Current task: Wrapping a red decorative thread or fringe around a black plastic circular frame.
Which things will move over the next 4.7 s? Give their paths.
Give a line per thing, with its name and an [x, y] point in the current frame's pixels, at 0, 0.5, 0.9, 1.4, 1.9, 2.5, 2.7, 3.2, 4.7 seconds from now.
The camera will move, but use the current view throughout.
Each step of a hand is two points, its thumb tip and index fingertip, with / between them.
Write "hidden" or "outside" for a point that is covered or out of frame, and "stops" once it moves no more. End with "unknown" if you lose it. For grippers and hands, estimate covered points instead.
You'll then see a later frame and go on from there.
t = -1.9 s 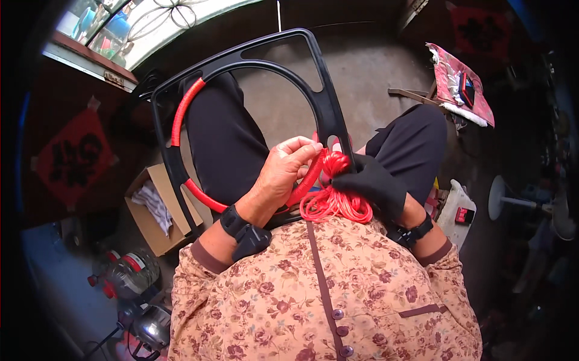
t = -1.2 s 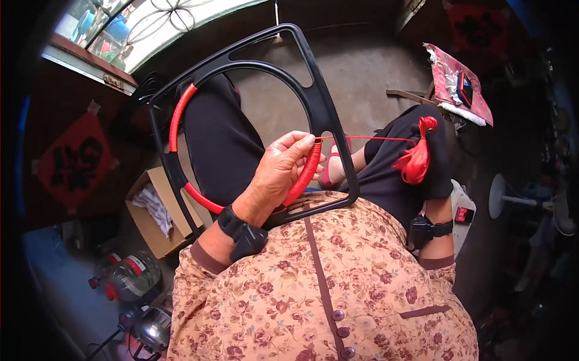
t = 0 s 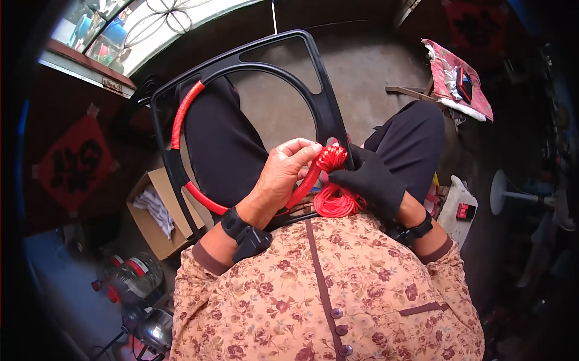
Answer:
red thread bundle: [335, 180] [334, 166] [364, 156] [424, 134] [363, 109] [334, 151] [337, 167] [342, 171] [317, 143]
right hand: [330, 173]/[323, 153] [336, 178]/[329, 164] [363, 162]/[361, 147] [443, 125]/[428, 115] [365, 99]/[371, 89] [326, 120]/[304, 110] [331, 155]/[320, 143] [337, 153]/[324, 150] [317, 94]/[282, 113]

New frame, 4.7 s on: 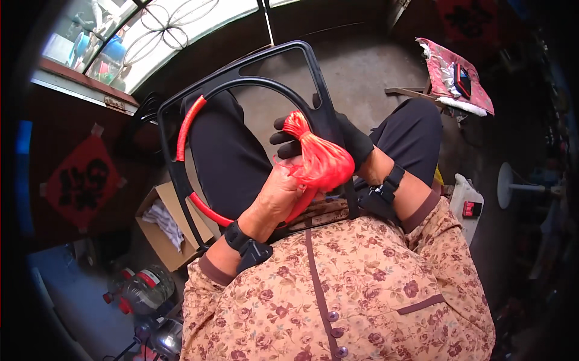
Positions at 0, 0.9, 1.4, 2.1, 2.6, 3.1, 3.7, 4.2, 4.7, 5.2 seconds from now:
red thread bundle: [317, 153] [330, 190] [443, 156] [281, 137] [314, 152] [319, 192] [419, 149] [446, 159] [334, 97] [326, 163]
left hand: [316, 164]/[323, 157] [308, 154]/[310, 155] [308, 149]/[314, 154] [313, 156]/[318, 158] [309, 150]/[316, 150] [310, 152]/[313, 155] [312, 152]/[321, 157] [311, 149]/[319, 153] [315, 150]/[319, 153] [311, 150]/[317, 146]
right hand: [313, 105]/[281, 126] [337, 167]/[321, 164] [448, 140]/[440, 126] [311, 111]/[301, 111] [325, 157]/[318, 143] [327, 185]/[324, 179] [430, 139]/[415, 129] [458, 137]/[443, 129] [335, 97]/[336, 87] [317, 123]/[298, 120]

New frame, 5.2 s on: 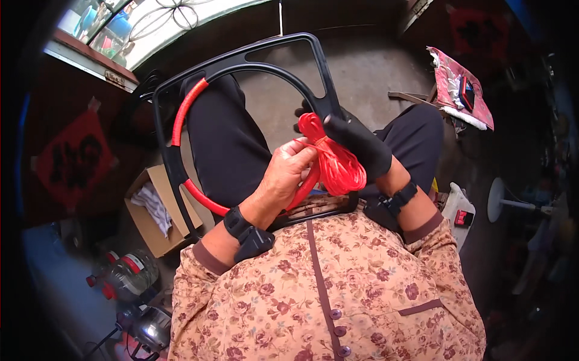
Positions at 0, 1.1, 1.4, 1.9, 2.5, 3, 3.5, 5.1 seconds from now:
black plastic frame with ring: [249, 136] [248, 140] [247, 139] [248, 135] [252, 131] [266, 132] [267, 135] [259, 138]
red thread bundle: [332, 158] [332, 182] [391, 160] [421, 156] [390, 133] [324, 76] [340, 74] [353, 102]
left hand: [316, 143]/[323, 140] [318, 149]/[324, 158] [317, 146]/[324, 155] [314, 139]/[321, 143] [311, 134]/[320, 144] [332, 145]/[342, 157] [333, 148]/[345, 160] [325, 152]/[331, 161]
right hand: [329, 116]/[307, 111] [338, 193]/[328, 182] [392, 148]/[381, 146] [433, 143]/[418, 142] [397, 114]/[381, 114] [338, 61]/[321, 73] [339, 65]/[336, 55] [344, 107]/[349, 97]

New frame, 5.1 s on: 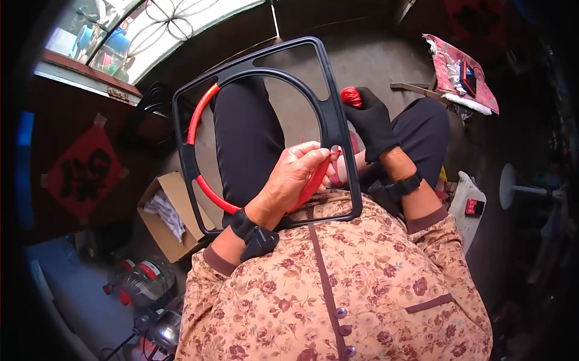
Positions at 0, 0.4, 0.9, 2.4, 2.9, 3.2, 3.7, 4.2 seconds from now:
black plastic frame with ring: [260, 141] [260, 139] [252, 142] [247, 142] [251, 137] [257, 135] [255, 133] [259, 129]
red thread bundle: [351, 97] [303, 159] [326, 161] [438, 149] [382, 121] [313, 80] [324, 54] [293, 91]
left hand: [325, 149]/[332, 158] [316, 148]/[326, 149] [313, 143]/[319, 145] [307, 137]/[313, 137] [313, 137]/[320, 142] [323, 142]/[333, 150] [324, 142]/[335, 152] [300, 182]/[300, 192]
right hand: [342, 103]/[347, 92] [313, 120]/[290, 114] [336, 162]/[329, 151] [455, 132]/[437, 123] [387, 91]/[371, 99] [326, 72]/[311, 77] [328, 46]/[333, 30] [329, 16]/[323, 2]

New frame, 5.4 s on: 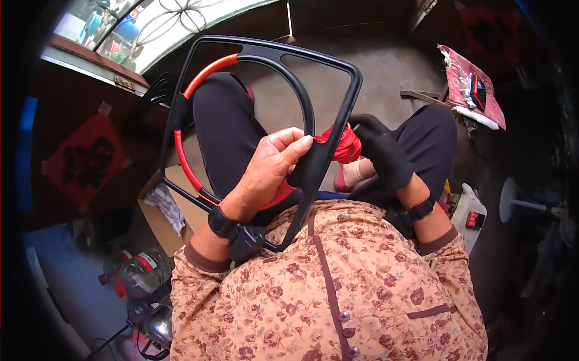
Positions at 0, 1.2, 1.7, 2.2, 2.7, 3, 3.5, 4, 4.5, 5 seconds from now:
red thread bundle: [344, 144] [358, 134] [391, 121] [298, 125] [305, 115] [321, 86] [407, 150] [337, 136] [306, 122] [329, 81]
left hand: [308, 136]/[314, 147] [297, 136]/[299, 136] [299, 136]/[302, 140] [302, 131]/[307, 148] [293, 132]/[305, 148] [303, 144]/[312, 143] [300, 134]/[305, 142] [302, 136]/[307, 143] [290, 123]/[310, 143] [294, 139]/[312, 141]
right hand: [358, 132]/[348, 124] [374, 116]/[351, 116] [389, 115]/[380, 104] [305, 112]/[288, 101] [326, 125]/[308, 102] [331, 85]/[323, 80] [408, 108]/[407, 121] [351, 117]/[336, 110] [312, 111]/[291, 115] [362, 70]/[341, 67]

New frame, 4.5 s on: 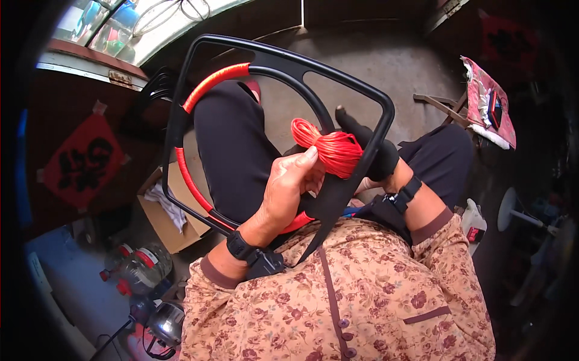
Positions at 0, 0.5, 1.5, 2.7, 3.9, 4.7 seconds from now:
red thread bundle: [327, 146] [353, 95] [364, 146] [460, 152] [313, 116] [359, 144]
left hand: [310, 148]/[330, 168] [312, 163]/[331, 165] [322, 161]/[322, 157] [316, 153]/[328, 163] [314, 157]/[334, 166] [330, 160]/[332, 167]
right hand: [336, 136]/[310, 135] [391, 88]/[367, 80] [386, 140]/[371, 119] [468, 128]/[457, 116] [340, 126]/[331, 103] [374, 140]/[357, 125]

